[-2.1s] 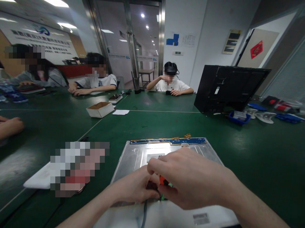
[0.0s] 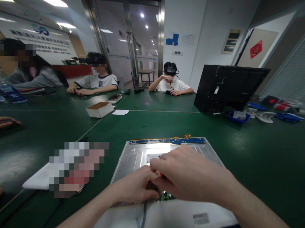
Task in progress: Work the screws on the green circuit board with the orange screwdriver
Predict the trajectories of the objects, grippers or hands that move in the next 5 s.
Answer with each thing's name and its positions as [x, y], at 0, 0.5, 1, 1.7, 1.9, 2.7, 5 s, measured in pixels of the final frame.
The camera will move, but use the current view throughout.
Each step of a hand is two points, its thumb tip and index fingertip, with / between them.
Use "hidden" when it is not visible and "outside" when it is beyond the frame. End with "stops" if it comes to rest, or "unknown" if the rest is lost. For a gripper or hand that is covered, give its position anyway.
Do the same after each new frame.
orange-handled screwdriver: [162, 175] [164, 181] [163, 179] [164, 179] [164, 179] [165, 181] [166, 177]
right hand: [158, 179]/[161, 179] [162, 191]/[160, 182] [160, 185]/[161, 184] [159, 189]/[162, 182] [158, 185]/[161, 182] [158, 196]/[159, 185] [160, 188]/[162, 180]

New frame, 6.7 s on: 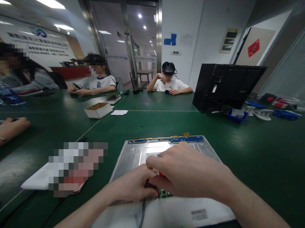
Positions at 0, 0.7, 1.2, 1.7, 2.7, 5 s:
right hand: [155, 179]/[157, 176] [153, 175]/[157, 173] [158, 189]/[148, 175] [150, 185]/[159, 178] [149, 186]/[162, 181] [158, 184]/[160, 177]

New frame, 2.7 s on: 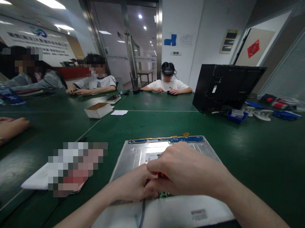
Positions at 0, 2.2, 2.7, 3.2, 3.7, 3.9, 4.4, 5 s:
right hand: [149, 186]/[162, 181] [158, 184]/[160, 177] [156, 179]/[159, 175] [156, 183]/[158, 175] [160, 181]/[155, 174] [156, 189]/[157, 176] [159, 179]/[154, 173] [160, 183]/[154, 175]

